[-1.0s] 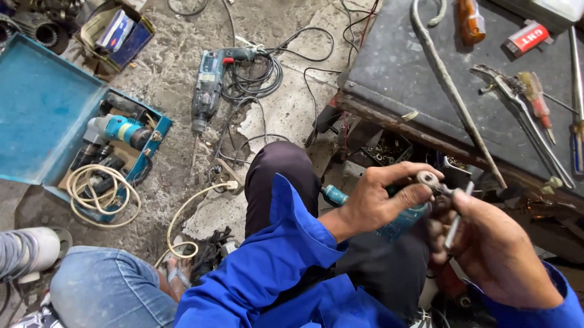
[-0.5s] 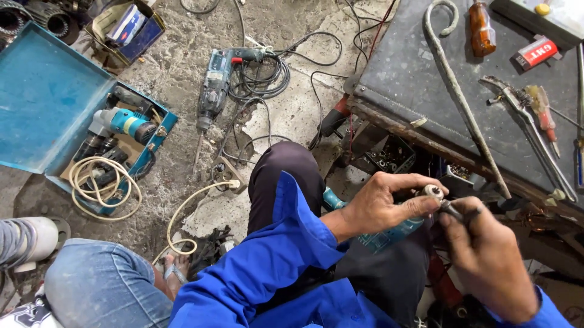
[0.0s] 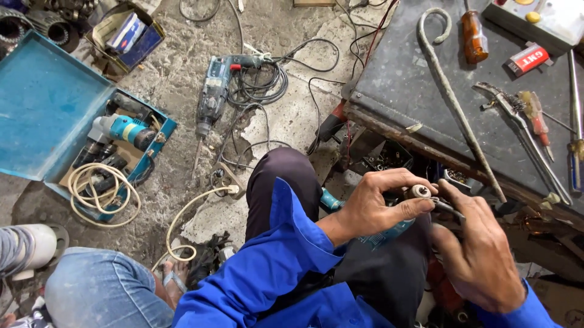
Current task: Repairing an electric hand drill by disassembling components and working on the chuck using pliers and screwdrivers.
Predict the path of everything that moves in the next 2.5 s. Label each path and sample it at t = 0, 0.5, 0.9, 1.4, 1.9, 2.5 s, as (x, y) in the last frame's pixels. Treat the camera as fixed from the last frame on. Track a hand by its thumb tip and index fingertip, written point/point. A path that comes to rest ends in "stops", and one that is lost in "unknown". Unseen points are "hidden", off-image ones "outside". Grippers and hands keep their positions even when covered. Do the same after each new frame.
teal electric drill with silver chuck: (385, 228) (383, 224) (384, 212) (392, 228) (400, 228) (402, 225)
metal T-handle chuck key: (446, 208) (446, 222) (448, 226) (438, 219) (451, 200) (455, 199)
left hand: (430, 205)/(435, 191) (434, 214)/(438, 196) (437, 218)/(443, 201) (430, 198)/(438, 190) (423, 184)/(438, 185) (427, 188)/(438, 186)
right hand: (436, 225)/(445, 182) (463, 216)/(432, 210) (451, 217)/(427, 219) (430, 217)/(437, 202) (450, 206)/(448, 193) (436, 206)/(431, 196)

